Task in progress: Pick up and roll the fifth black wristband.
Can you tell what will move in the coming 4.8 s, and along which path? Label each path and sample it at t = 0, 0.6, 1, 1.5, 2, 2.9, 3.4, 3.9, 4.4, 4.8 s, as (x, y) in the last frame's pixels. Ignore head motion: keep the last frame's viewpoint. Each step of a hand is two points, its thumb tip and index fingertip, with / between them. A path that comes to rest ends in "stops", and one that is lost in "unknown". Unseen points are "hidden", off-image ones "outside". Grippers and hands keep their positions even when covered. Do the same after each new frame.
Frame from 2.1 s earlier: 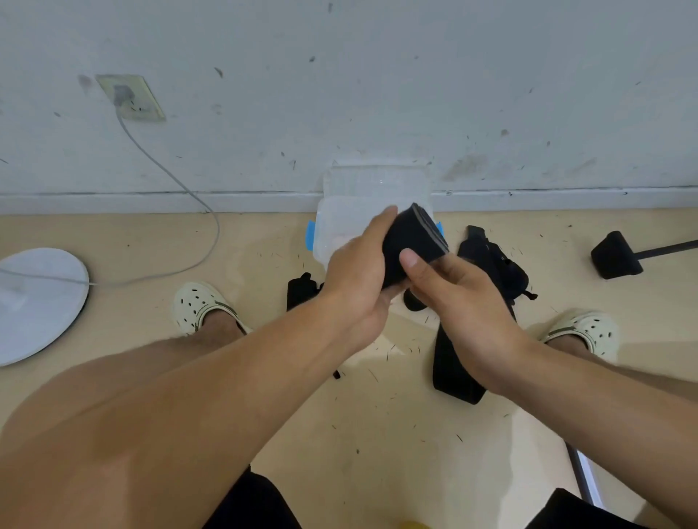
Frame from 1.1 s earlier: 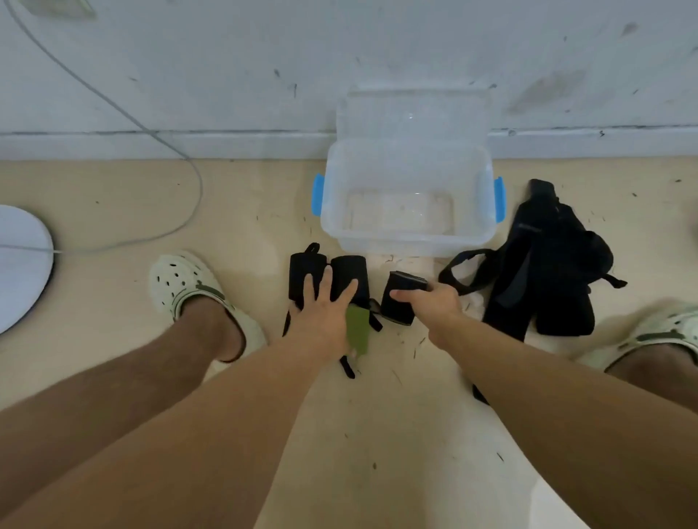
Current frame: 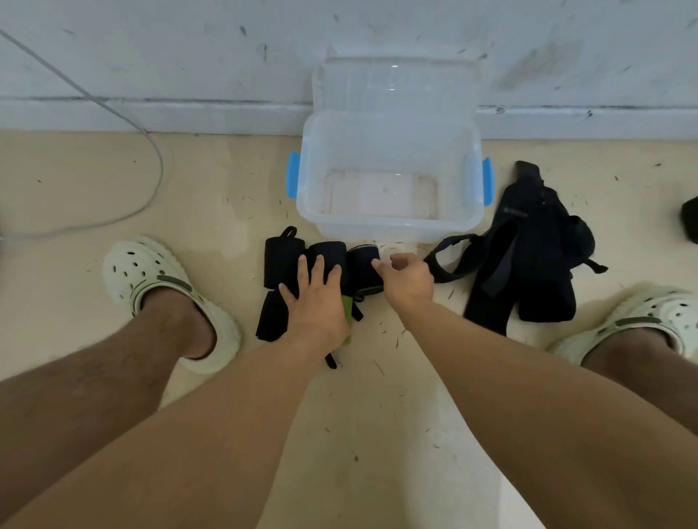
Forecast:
black XUEYING wristband: (456, 256) (469, 270) (552, 221) (645, 291) (617, 235) (644, 413) (571, 420) (595, 279) (569, 241) (588, 275)
black XUEYING wristband: (545, 284) (545, 284) (545, 284) (545, 284) (545, 284) (545, 284) (545, 284) (545, 284) (593, 268) hidden
left hand: (344, 321)/(332, 262) (415, 328)/(409, 272) (493, 289)/(460, 244) (681, 67)/(619, 195) (594, 280)/(612, 262) (581, 426)/outside (609, 325)/(579, 331) (571, 252)/(556, 263) (547, 215)/(540, 213) (563, 177)/(562, 186)
right hand: (378, 256)/(393, 256) (480, 287)/(480, 283) (561, 234)/(566, 226) outside outside (667, 307)/(636, 286) outside (585, 263)/(581, 240) (550, 268)/(554, 266) outside

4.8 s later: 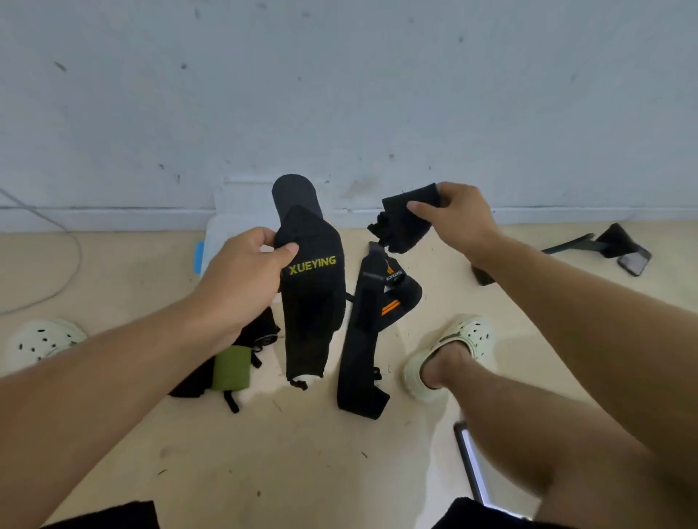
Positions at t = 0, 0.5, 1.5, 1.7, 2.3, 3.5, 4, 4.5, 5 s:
black XUEYING wristband: (312, 278) (269, 242) (212, 245) (222, 243) (269, 261) (298, 245) (303, 250) (297, 304) (299, 279)
black XUEYING wristband: (406, 218) (259, 281) (284, 252) (299, 238) (296, 317) (279, 302) (285, 309) (299, 323) (288, 316)
left hand: (295, 241)/(302, 245) (250, 221)/(255, 227) (217, 192)/(188, 191) (188, 194)/(184, 203) (254, 220)/(253, 226) (314, 278)/(296, 264) (320, 277)/(304, 268) (301, 259)/(324, 251) (331, 296)/(321, 263)
right hand: (414, 202)/(418, 206) (358, 194)/(354, 210) (347, 298)/(348, 300) (367, 265)/(368, 261) (338, 305)/(336, 278) (353, 219)/(360, 204) (340, 244)/(341, 215) (326, 254)/(318, 248) (339, 235)/(341, 232)

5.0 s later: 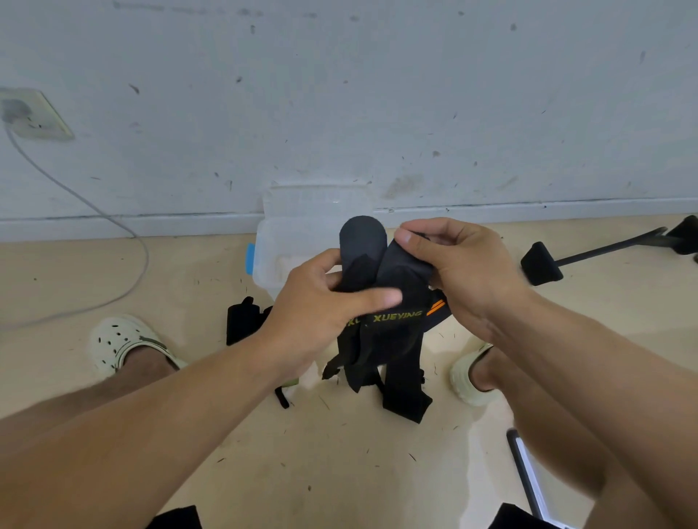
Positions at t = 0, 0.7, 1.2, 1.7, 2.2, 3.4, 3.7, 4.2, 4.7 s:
black XUEYING wristband: (358, 278) (344, 316) (368, 247) (422, 268) (412, 331) (413, 360) (429, 358) (411, 350) (387, 331)
black XUEYING wristband: (398, 311) (384, 300) (380, 314) (357, 290) (335, 264) (325, 284) (352, 287) (328, 299) (326, 271)
left hand: (391, 296)/(378, 263) (372, 275)/(322, 230) (384, 294)/(383, 286) (350, 248)/(348, 248) (323, 216)/(314, 218) (324, 225)/(306, 210) (356, 268)/(341, 239) (341, 244)/(343, 271) (328, 255)/(325, 249)
right hand: (398, 234)/(399, 231) (379, 269)/(386, 272) (391, 233)/(399, 263) (432, 205)/(426, 223) (359, 266)/(361, 275) (352, 292)/(354, 301) (388, 234)/(383, 250) (362, 299)/(364, 304) (382, 277)/(378, 275)

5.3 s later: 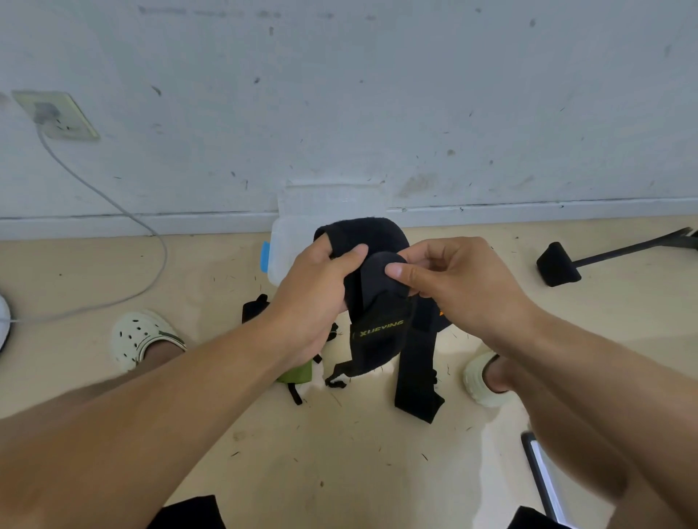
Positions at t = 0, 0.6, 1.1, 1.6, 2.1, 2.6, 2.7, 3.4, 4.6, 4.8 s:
black XUEYING wristband: (381, 322) (382, 322) (374, 330) (326, 378) (348, 364) (370, 379) (364, 380) (362, 369) (352, 372) (356, 372)
black XUEYING wristband: (363, 240) (368, 242) (363, 245) (361, 340) (465, 338) (429, 325) (418, 320) (397, 289) (383, 296) (388, 296)
left hand: (359, 250)/(373, 236) (376, 263)/(384, 238) (371, 264)/(373, 238) (384, 242)/(371, 273) (366, 254)/(355, 250) (402, 283)/(390, 302) (402, 291)/(388, 304) (367, 303)/(394, 301) (366, 306)/(376, 273) (369, 307)/(387, 276)
right hand: (390, 266)/(391, 270) (388, 261)/(415, 252) (384, 267)/(386, 277) (410, 330)/(354, 294) (432, 333)/(442, 336) (397, 319)/(385, 308) (400, 330)/(385, 315) (384, 298)/(388, 286) (396, 288)/(397, 294) (392, 295)/(394, 297)

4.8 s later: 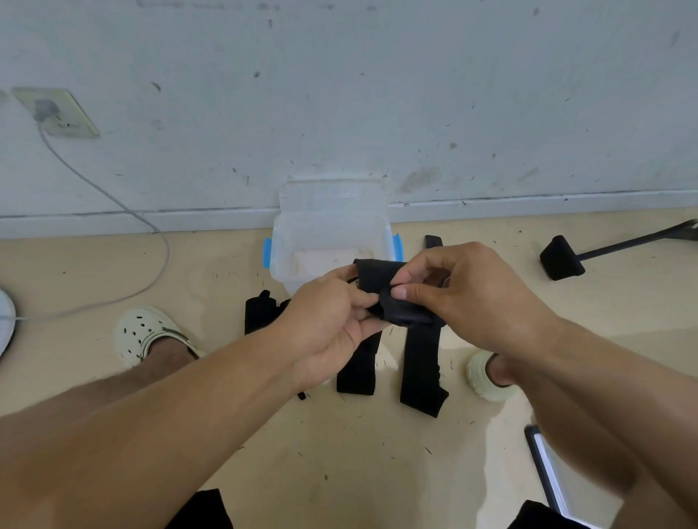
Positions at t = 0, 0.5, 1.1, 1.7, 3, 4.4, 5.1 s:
black XUEYING wristband: (359, 366) (358, 367) (360, 366) (365, 372) outside (344, 365) (356, 383)
black XUEYING wristband: (390, 290) (383, 288) (381, 291) (381, 297) (397, 372) (354, 293) (357, 295)
left hand: (372, 301)/(389, 270) (375, 302)/(378, 274) (370, 293)/(386, 284) (380, 285)/(382, 282) (407, 339)/(411, 314) (372, 298)/(358, 291) (365, 268)/(353, 273)
right hand: (395, 289)/(396, 291) (431, 289)/(384, 282) (392, 292)/(402, 284) (389, 324)/(388, 282) (442, 338)/(428, 299) (364, 284)/(362, 266) (371, 274)/(362, 270)

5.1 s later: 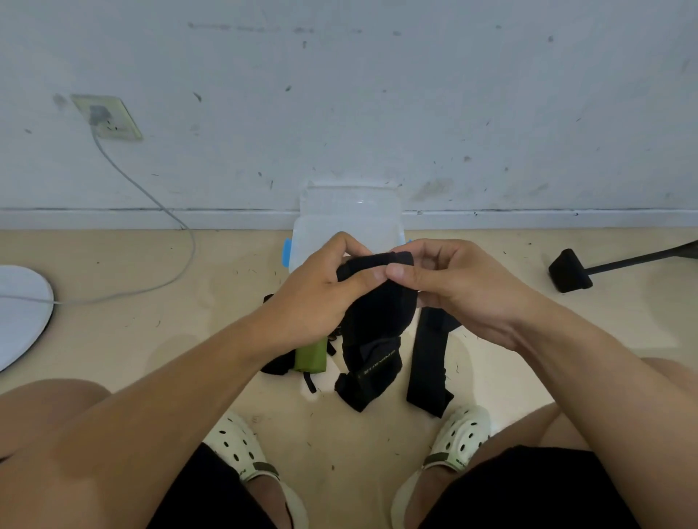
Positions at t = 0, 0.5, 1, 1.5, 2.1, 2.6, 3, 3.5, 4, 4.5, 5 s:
black XUEYING wristband: (373, 365) (379, 344) (363, 335) (373, 347) (379, 332) (370, 332) (379, 318) (371, 309) (380, 307) (380, 298) (375, 282)
black XUEYING wristband: (377, 289) (381, 283) (378, 272) (379, 281) (374, 265) (362, 268) (353, 287) (343, 279) hidden hidden hidden
left hand: (385, 266)/(374, 270) (380, 290)/(380, 259) (371, 268)/(383, 252) (391, 303)/(387, 257) (376, 269)/(373, 278) (378, 296)/(371, 265) (385, 315)/(387, 259) (378, 289)/(371, 272) (381, 257)/(366, 280) (378, 310)/(378, 250) (383, 296)/(378, 269)
right hand: (391, 270)/(382, 268) (395, 257)/(393, 260) (387, 268)/(388, 264) (384, 255)/(390, 254) (383, 283)/(381, 256) (386, 260)/(385, 279) (383, 261)/(384, 292) (383, 277)/(377, 252) (386, 286)/(376, 243) (385, 269)/(381, 262) (386, 269)/(375, 247)

